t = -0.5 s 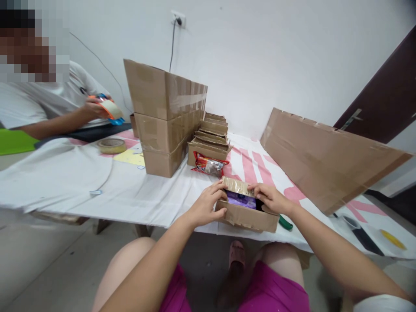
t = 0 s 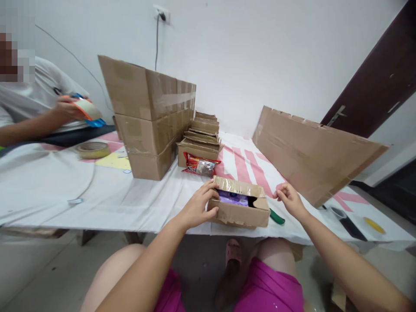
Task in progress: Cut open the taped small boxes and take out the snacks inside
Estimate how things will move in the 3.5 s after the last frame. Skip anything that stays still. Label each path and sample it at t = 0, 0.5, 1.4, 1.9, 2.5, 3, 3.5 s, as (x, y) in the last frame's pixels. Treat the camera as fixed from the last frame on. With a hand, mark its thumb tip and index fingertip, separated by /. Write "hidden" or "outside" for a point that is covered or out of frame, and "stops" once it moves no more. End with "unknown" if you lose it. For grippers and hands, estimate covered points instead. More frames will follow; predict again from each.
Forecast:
right hand: (276, 190)/(278, 191) (274, 198)/(270, 196) (264, 193)/(264, 197) (269, 189)/(268, 192) (269, 188)/(272, 191) (267, 186)/(263, 187) (271, 185)/(269, 188)

